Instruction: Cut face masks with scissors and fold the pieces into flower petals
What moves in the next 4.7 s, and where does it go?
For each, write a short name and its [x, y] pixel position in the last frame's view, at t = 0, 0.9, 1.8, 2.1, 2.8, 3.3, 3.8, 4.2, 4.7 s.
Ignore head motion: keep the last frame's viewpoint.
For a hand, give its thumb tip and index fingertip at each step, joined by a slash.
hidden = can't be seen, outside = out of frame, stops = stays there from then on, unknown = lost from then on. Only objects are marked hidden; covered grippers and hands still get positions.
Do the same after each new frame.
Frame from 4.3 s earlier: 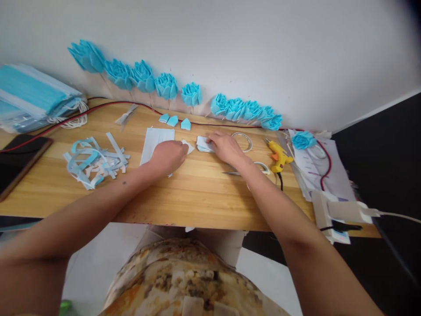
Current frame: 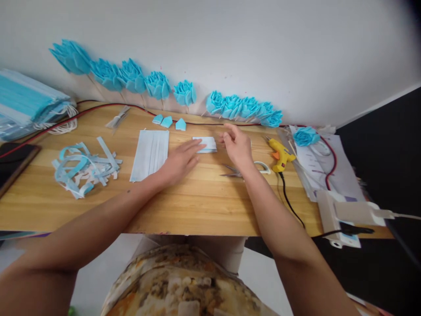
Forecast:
stack of blue and white mask pieces: [207, 147] [207, 147] [204, 145] [204, 146] [191, 148] [192, 149] [192, 147] [190, 145] [193, 149]
left hand: [198, 156]/[205, 146] [196, 154]/[202, 142] [200, 169]/[204, 162] [199, 165]/[203, 161] [190, 148]/[189, 147] [191, 151]/[188, 151] [195, 146]/[189, 148] [192, 146]/[189, 147] [181, 151]/[190, 156]
right hand: [223, 133]/[221, 124] [217, 140]/[210, 137] [203, 144]/[200, 139] [205, 144]/[204, 143] [197, 153]/[195, 145] [195, 150]/[200, 152] [199, 142]/[201, 145] [199, 146]/[197, 142] [203, 138]/[196, 142]

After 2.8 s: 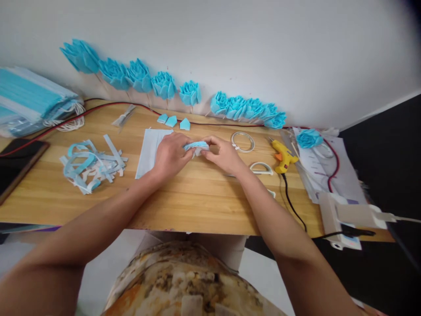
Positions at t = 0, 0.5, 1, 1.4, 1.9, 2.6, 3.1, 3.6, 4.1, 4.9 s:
stack of blue and white mask pieces: [197, 147] [198, 149] [199, 147] [197, 145] [199, 149] [198, 154] [197, 157] [197, 152] [198, 151] [194, 147]
left hand: [194, 148]/[194, 147] [196, 150]/[193, 151] [200, 146]/[194, 148] [197, 146]/[194, 147] [186, 151]/[195, 156] [196, 149]/[193, 157] [194, 151]/[192, 157] [195, 149]/[193, 157] [196, 147]/[198, 143] [189, 134]/[198, 145]
right hand: [202, 153]/[199, 145] [200, 150]/[204, 152] [204, 142]/[206, 145] [204, 146]/[202, 142] [208, 139]/[201, 142] [201, 146]/[204, 153] [197, 148]/[202, 155] [199, 147]/[205, 155] [198, 146]/[198, 148] [200, 146]/[199, 149]

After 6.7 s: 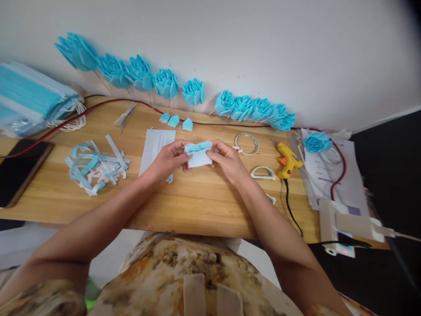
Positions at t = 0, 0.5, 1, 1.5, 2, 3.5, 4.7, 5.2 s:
stack of blue and white mask pieces: [199, 154] [201, 158] [200, 162] [201, 164] [202, 159] [201, 161] [203, 156] [209, 154]
left hand: [197, 158]/[194, 152] [190, 157]/[200, 163] [198, 159]/[196, 163] [199, 161]/[196, 166] [198, 158]/[200, 152] [200, 157]/[196, 164] [201, 156]/[195, 173] [183, 137]/[189, 146]
right hand: [205, 153]/[204, 152] [205, 149]/[204, 155] [199, 155]/[201, 158] [201, 153]/[204, 161] [206, 149]/[205, 153] [201, 156]/[202, 154] [208, 151]/[202, 144] [217, 150]/[206, 143]

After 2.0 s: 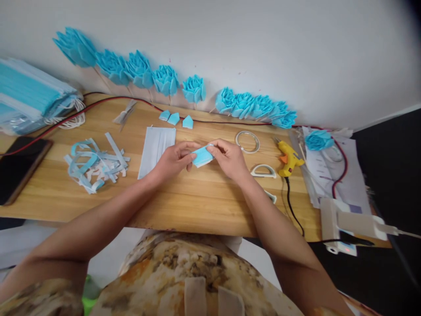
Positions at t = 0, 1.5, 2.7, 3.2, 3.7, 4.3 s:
pleated face mask without ear loops: [157, 151] [157, 151] [157, 151] [157, 151] [157, 151] [156, 160]
left hand: [198, 155]/[200, 150] [200, 155]/[197, 161] [202, 153]/[195, 171] [183, 134]/[189, 143] [125, 94]/[142, 105] [146, 105]/[148, 94]
right hand: [207, 147]/[205, 151] [202, 153]/[202, 152] [209, 148]/[202, 142] [218, 148]/[207, 141] [181, 130]/[174, 132] [172, 139]/[170, 136]

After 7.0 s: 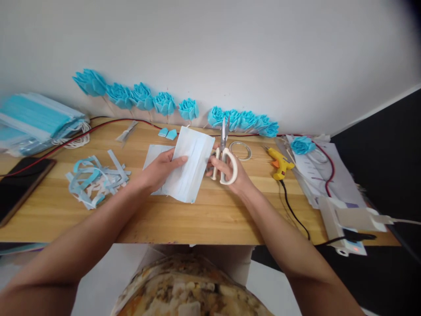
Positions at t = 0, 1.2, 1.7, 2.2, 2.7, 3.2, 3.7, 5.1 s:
pleated face mask without ear loops: [188, 164] [187, 158] [192, 169] [188, 173] [189, 164] [189, 159] [200, 138] [202, 148]
white-handled scissors: [223, 153] [225, 186] stops
left hand: [191, 158]/[191, 157] [185, 151]/[187, 149] [189, 153]/[192, 154] [185, 150]/[179, 159] [183, 146]/[191, 155] [184, 149]/[185, 152] [193, 162]/[191, 159] [195, 165]/[192, 159]
right hand: [209, 159]/[210, 150] [230, 188]/[222, 175] [200, 151]/[198, 151] [203, 152]/[203, 161] [197, 161]/[194, 160] [199, 158]/[196, 159] [203, 152]/[202, 153] [202, 156]/[202, 154]

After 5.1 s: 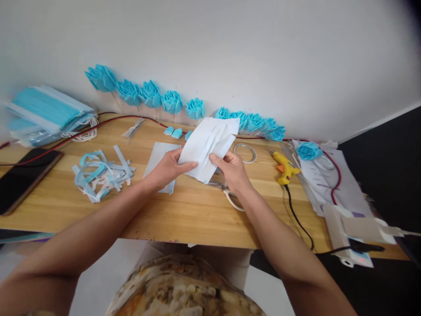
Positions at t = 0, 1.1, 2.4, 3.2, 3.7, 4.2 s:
pleated face mask without ear loops: [209, 148] [200, 179] [193, 174] [191, 177] [200, 153] [202, 139]
left hand: [201, 164]/[197, 159] [202, 164]/[198, 172] [202, 164]/[197, 165] [203, 164]/[198, 162] [202, 165]/[196, 165] [201, 165]/[197, 158]
right hand: [209, 156]/[208, 154] [210, 157]/[210, 159] [204, 161]/[204, 159] [203, 161]/[203, 161] [209, 156]/[203, 152] [203, 164]/[201, 155]

